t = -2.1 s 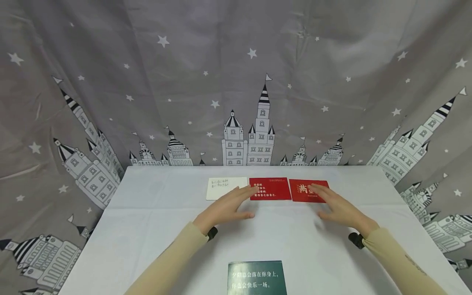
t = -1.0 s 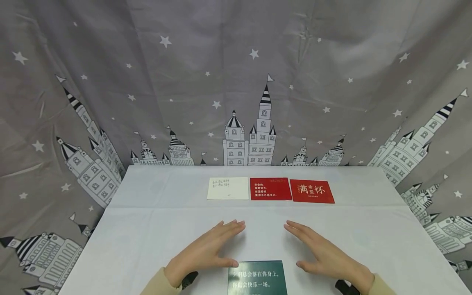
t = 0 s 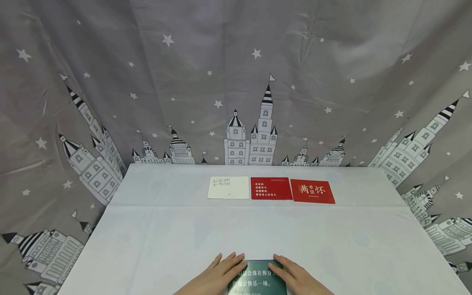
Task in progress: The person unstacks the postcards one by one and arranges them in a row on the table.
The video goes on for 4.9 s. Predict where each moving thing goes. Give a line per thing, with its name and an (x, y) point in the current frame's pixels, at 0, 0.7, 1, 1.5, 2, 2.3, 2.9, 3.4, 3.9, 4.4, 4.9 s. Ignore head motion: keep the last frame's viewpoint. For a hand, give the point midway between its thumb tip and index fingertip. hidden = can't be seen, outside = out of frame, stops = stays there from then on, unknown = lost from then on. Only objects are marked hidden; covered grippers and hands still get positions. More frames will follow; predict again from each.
green postcard with two horizontal lines of text: (257, 281) (257, 282) (257, 282) (256, 283) (252, 278) (242, 268) (217, 243) (206, 235) (199, 229) (189, 224) (185, 221)
left hand: (235, 282) (236, 282) (236, 283) (234, 284) (230, 280) (217, 267) (192, 243) (183, 234) (176, 229) (168, 224) (163, 221)
right hand: (261, 284) (259, 284) (260, 285) (260, 286) (257, 283) (248, 268) (226, 243) (215, 234) (208, 228) (199, 222) (193, 219)

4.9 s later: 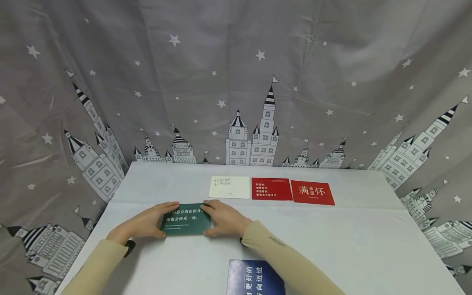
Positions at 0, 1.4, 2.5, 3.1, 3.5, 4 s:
left hand: (165, 219) (163, 215) (210, 220) (226, 250) (236, 274) (238, 281)
right hand: (194, 218) (189, 214) (223, 224) (250, 243) (261, 262) (259, 280)

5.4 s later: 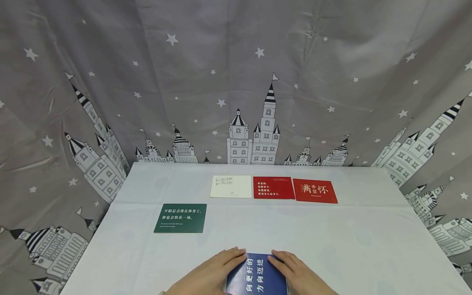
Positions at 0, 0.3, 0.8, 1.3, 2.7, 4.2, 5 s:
blue postcard with white text: (257, 276) (254, 271) (249, 257) (243, 244) (234, 222) (231, 218) (231, 219)
left hand: (240, 278) (235, 273) (224, 256) (220, 244) (212, 221) (210, 218) (218, 218)
right hand: (259, 280) (258, 273) (253, 257) (249, 244) (239, 222) (236, 219) (237, 217)

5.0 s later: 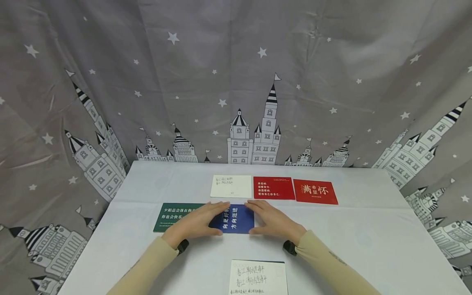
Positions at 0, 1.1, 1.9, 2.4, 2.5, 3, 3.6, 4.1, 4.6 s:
white postcard with four handwritten lines: (258, 282) (258, 282) (258, 282) (258, 283) (258, 284) (258, 284) (258, 282) (265, 268) (272, 254)
left hand: (218, 218) (232, 255) (240, 283) (240, 284) (240, 285) (241, 285) (241, 283) (242, 265) (248, 252)
right hand: (238, 218) (259, 249) (259, 285) (257, 286) (257, 286) (257, 288) (257, 287) (267, 269) (277, 255)

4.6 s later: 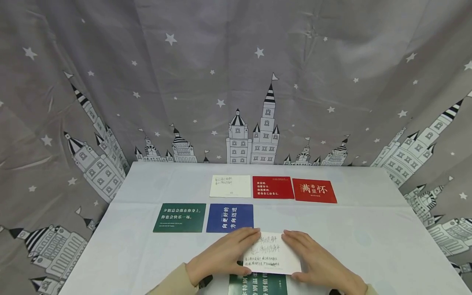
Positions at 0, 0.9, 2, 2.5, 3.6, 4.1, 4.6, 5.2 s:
white postcard with four handwritten lines: (271, 253) (285, 233) (285, 222) stops
left hand: (248, 251) (262, 231) (263, 220) (261, 219) (247, 217) (236, 232) (232, 259) (236, 278)
right hand: (276, 254) (288, 234) (287, 222) (286, 220) (284, 220) (279, 234) (272, 261) (263, 282)

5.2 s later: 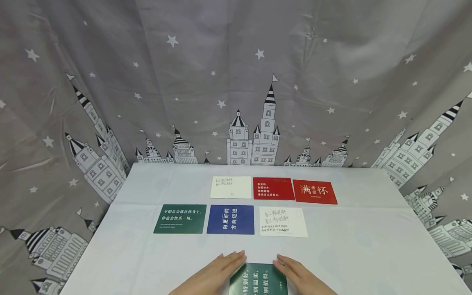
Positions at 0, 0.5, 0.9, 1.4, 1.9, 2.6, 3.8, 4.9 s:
green postcard with three sideways lines of text: (258, 284) (258, 285) (258, 285) (258, 285) (258, 285) (269, 273) (302, 246) (326, 232)
left hand: (237, 279) (239, 285) (240, 286) (240, 287) (240, 287) (249, 272) (278, 242) (302, 230)
right hand: (264, 283) (260, 288) (259, 287) (259, 287) (260, 288) (272, 278) (305, 247) (326, 235)

